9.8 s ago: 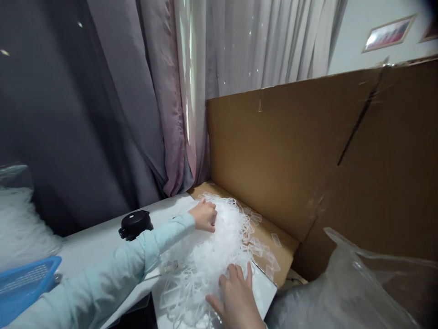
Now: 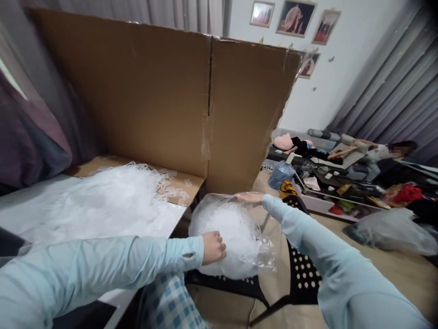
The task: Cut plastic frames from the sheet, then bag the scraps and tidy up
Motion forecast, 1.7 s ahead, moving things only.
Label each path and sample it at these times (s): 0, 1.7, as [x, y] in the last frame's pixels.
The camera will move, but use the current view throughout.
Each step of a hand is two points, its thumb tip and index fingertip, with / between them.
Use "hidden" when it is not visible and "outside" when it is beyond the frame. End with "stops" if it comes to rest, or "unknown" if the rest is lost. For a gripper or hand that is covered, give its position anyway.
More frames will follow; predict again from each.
large clear plastic bag of white scraps: [231, 236] [226, 224]
left hand: [219, 257]/[221, 259] [192, 185]/[188, 192]
right hand: [235, 201]/[236, 201] [276, 168]/[282, 177]

